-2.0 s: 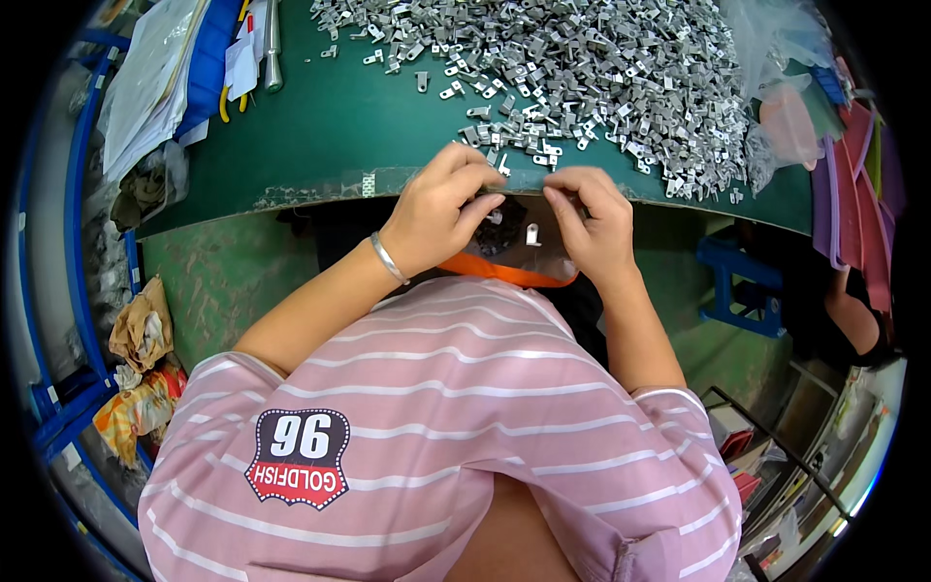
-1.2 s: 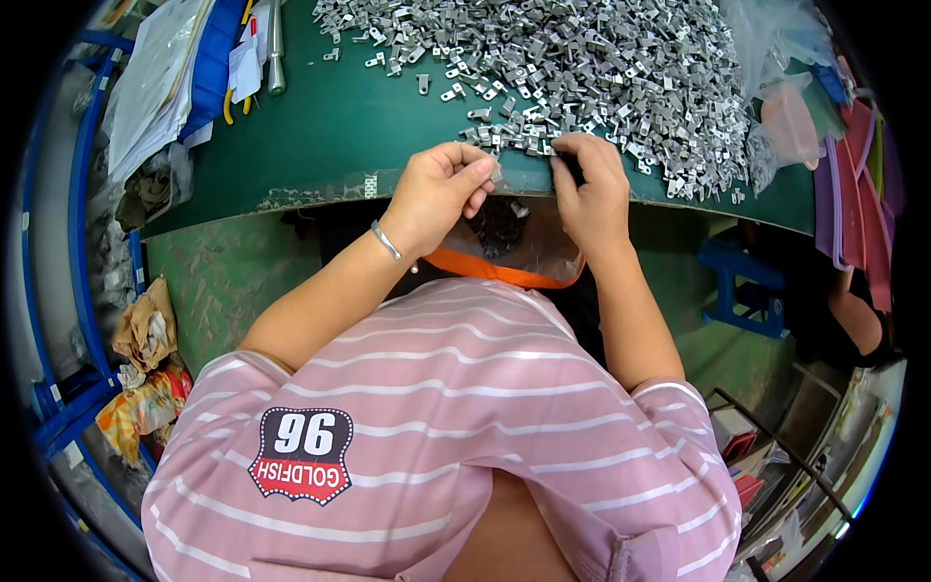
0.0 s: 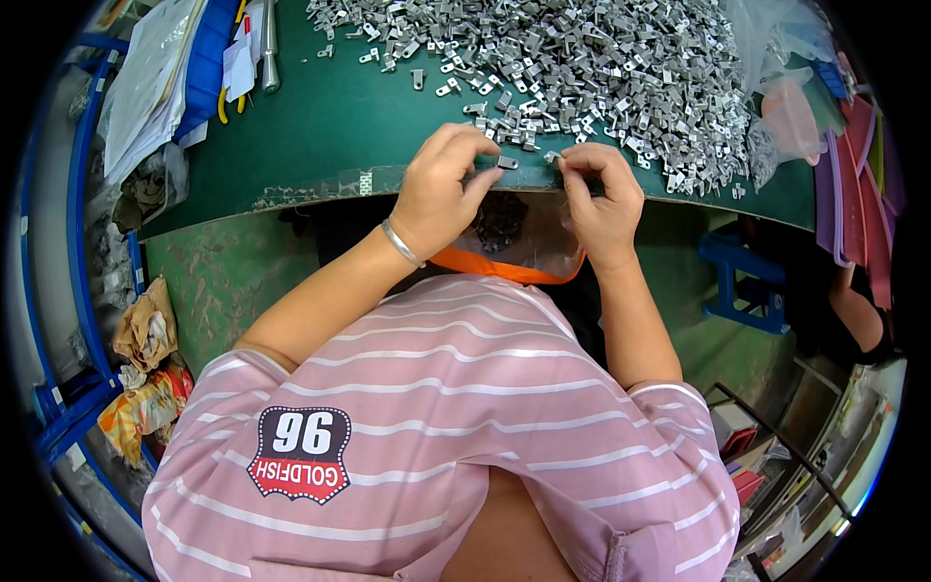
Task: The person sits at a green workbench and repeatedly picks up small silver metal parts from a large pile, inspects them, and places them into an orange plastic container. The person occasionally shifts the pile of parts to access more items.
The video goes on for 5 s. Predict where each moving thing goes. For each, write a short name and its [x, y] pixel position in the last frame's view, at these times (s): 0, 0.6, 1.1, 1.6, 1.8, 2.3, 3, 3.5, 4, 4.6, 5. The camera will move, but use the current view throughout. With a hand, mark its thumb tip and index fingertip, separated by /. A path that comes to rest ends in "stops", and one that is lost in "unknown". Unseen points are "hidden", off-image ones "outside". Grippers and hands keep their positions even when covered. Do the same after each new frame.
small silver metal bracket: [506, 163] [526, 176] [525, 170] [522, 171] [534, 153] [443, 72] hidden hidden hidden hidden hidden
left hand: [491, 166]/[493, 152] [508, 172]/[518, 158] [508, 178]/[509, 132] [504, 183]/[505, 148] [510, 162]/[504, 130] unknown
right hand: [563, 171]/[568, 162] [540, 185]/[546, 183] [535, 182]/[553, 181] [529, 185]/[547, 182] [538, 159]/[554, 152] [447, 69]/[455, 56] outside outside outside [555, 139]/[546, 124] [532, 176]/[529, 160]

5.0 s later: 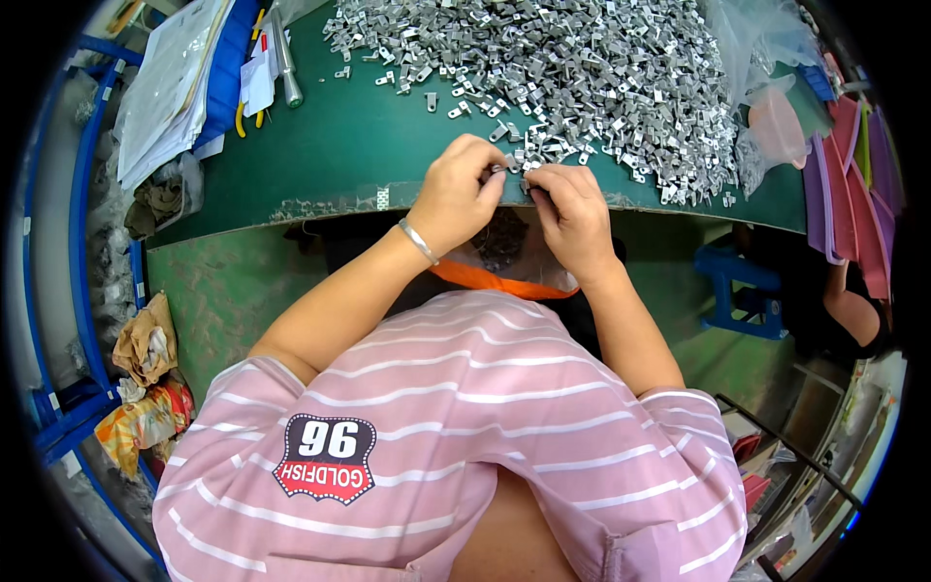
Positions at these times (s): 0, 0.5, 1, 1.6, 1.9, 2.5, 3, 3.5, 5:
small silver metal bracket: [498, 169] [514, 205] hidden hidden hidden hidden hidden hidden hidden
small silver metal bracket: [527, 185] [529, 223] hidden hidden hidden hidden hidden hidden hidden
left hand: [506, 176]/[502, 156] [499, 196]/[504, 188] [502, 179]/[502, 158] [520, 188]/[523, 172] [517, 176]/[519, 159] [517, 192]/[526, 166] [509, 169]/[509, 161] [529, 171]/[533, 152] [489, 173]/[490, 160]
right hand: [537, 192]/[534, 177] [539, 232]/[546, 222] [544, 179]/[543, 168] [548, 196]/[554, 184] [547, 184]/[550, 169] [558, 197]/[559, 184] [551, 207]/[556, 200] [554, 194]/[571, 177] [544, 183]/[552, 161]

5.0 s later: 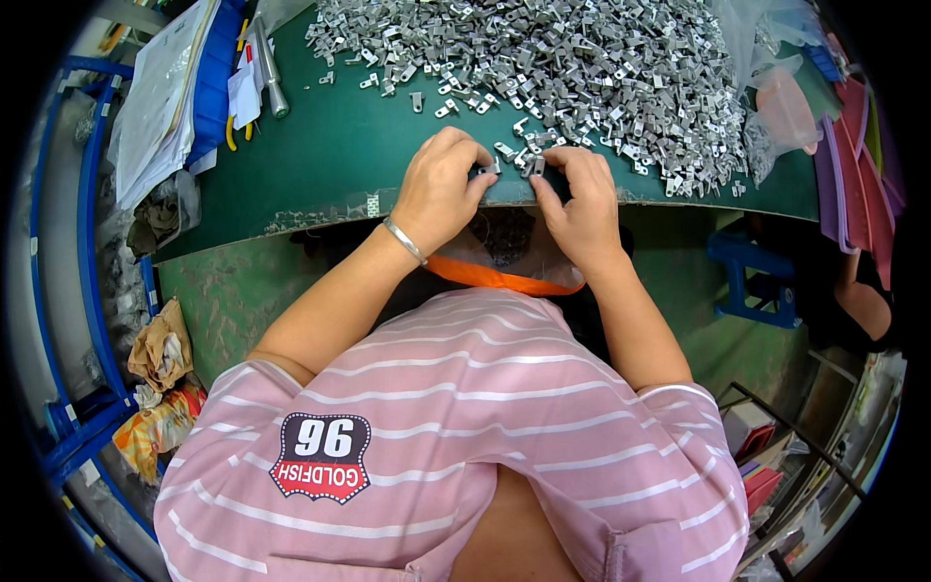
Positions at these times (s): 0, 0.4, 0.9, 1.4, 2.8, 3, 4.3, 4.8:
small silver metal bracket: [492, 169] [517, 222] hidden hidden hidden hidden hidden hidden
left hand: [483, 172]/[483, 158] [502, 210]/[508, 189] [494, 174]/[496, 156] [524, 227]/[530, 207] [481, 171]/[489, 149] [501, 188]/[500, 159] [458, 101]/[438, 75] [476, 170]/[477, 144]
right hand: [541, 179]/[548, 156] [544, 175]/[551, 160] [546, 179]/[553, 166] [554, 169]/[542, 146] [546, 168]/[539, 158] [548, 183]/[547, 173] [567, 150]/[563, 123] [576, 168]/[572, 153]

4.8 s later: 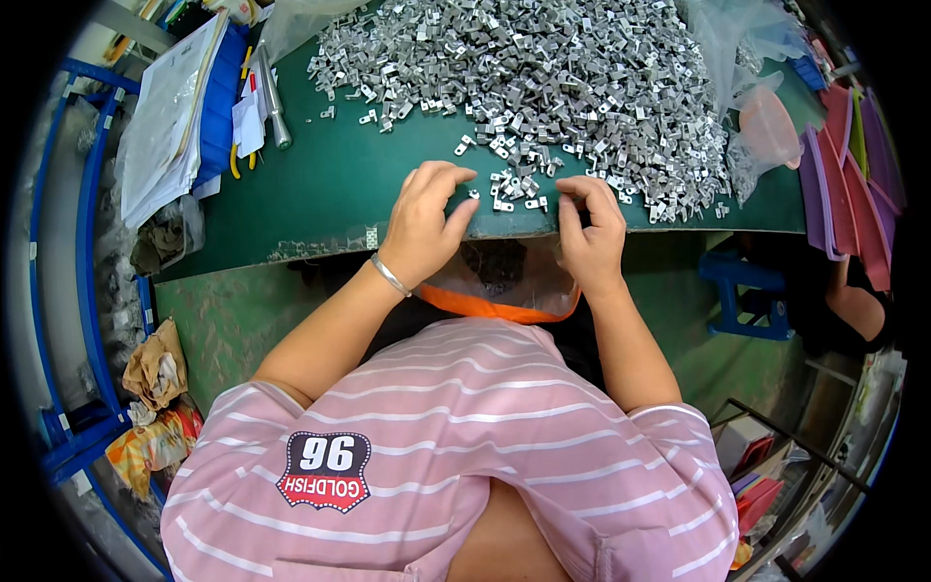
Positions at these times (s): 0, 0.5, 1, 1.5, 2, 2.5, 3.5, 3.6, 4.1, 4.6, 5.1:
small silver metal bracket: [474, 194] [490, 216] hidden hidden hidden hidden hidden hidden hidden hidden hidden
left hand: [468, 203]/[469, 178] [482, 209]/[485, 206] [497, 211]/[505, 193] [484, 229]/[484, 216] [506, 204]/[500, 187] [488, 208]/[486, 185] [468, 149]/[463, 128] [469, 148]/[465, 128] [476, 211]/[478, 203] [477, 223]/[482, 210] [496, 201]/[498, 186]
right hand: [563, 199]/[558, 184] [527, 211]/[533, 197] [523, 206]/[531, 189] [542, 198]/[545, 188] [534, 182]/[527, 164] [509, 183]/[508, 174] [541, 168]/[532, 143] [534, 169]/[524, 144] [523, 203]/[522, 190] [546, 208]/[543, 198] [527, 210]/[524, 200]

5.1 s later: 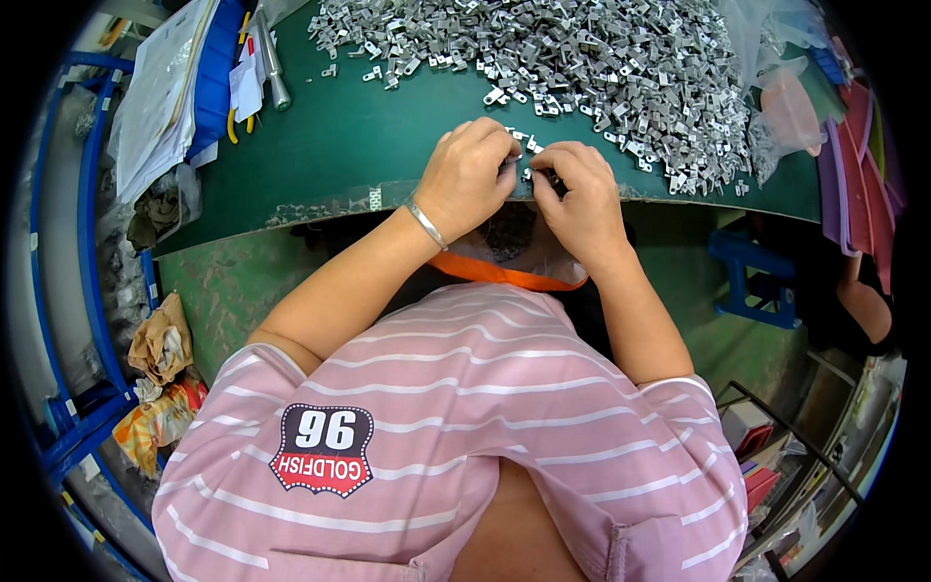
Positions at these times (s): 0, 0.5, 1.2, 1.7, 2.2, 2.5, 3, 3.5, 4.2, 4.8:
small silver metal bracket: hidden hidden hidden hidden hidden hidden [496, 153] [495, 163] [500, 198] hidden
left hand: [509, 164]/[511, 148] [521, 195]/[522, 177] [494, 156]/[500, 142] [489, 172]/[491, 136] [466, 142]/[463, 126] [421, 92]/[404, 64] [494, 163]/[489, 140] [494, 166]/[490, 152] [494, 197]/[515, 167] [500, 197]/[500, 182]
right hand: [542, 174]/[539, 164] [564, 164]/[560, 154] [544, 152]/[537, 143] [543, 148]/[533, 135] [528, 182]/[520, 161] [498, 127]/[488, 101] [582, 157]/[580, 140] [567, 181]/[572, 170] [546, 191]/[545, 185] [545, 198]/[545, 186]

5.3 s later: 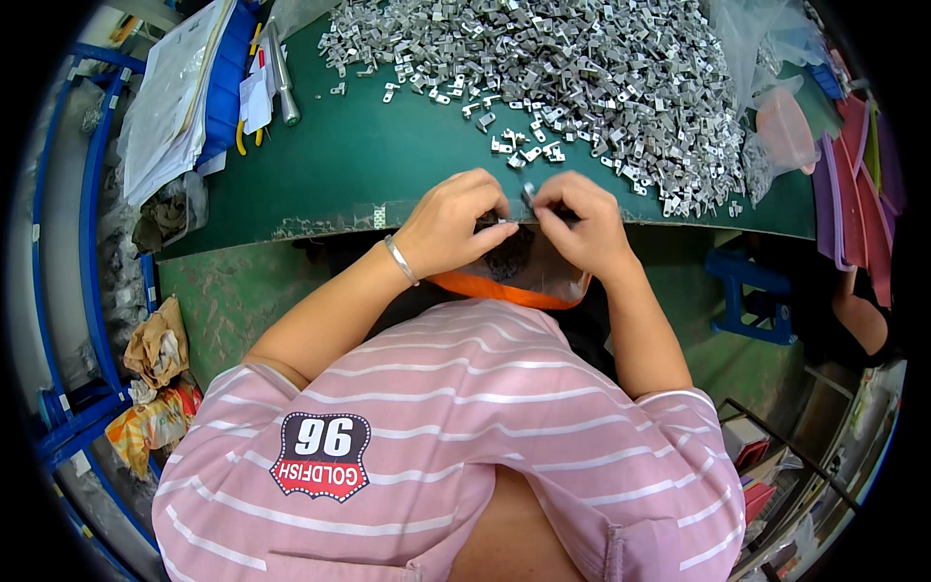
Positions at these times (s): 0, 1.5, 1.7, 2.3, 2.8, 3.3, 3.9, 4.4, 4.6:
small silver metal bracket: hidden [509, 137] [509, 137] [530, 158] hidden hidden hidden hidden hidden
small silver metal bracket: hidden hidden hidden hidden hidden hidden [474, 178] [502, 195] hidden
left hand: [506, 223]/[501, 205] [491, 163]/[491, 157] [480, 179]/[484, 175] [497, 173]/[499, 157] [452, 179]/[454, 170] [455, 138]/[466, 117] [479, 181]/[485, 169] [492, 210]/[502, 183] [490, 210]/[508, 191]
right hand: [540, 206]/[538, 197] [526, 150]/[524, 141] [522, 148]/[528, 143] [522, 169]/[518, 143] [514, 236]/[501, 216] [490, 150]/[476, 132] [548, 198]/[554, 186] [542, 188]/[535, 176] [547, 210]/[542, 201]

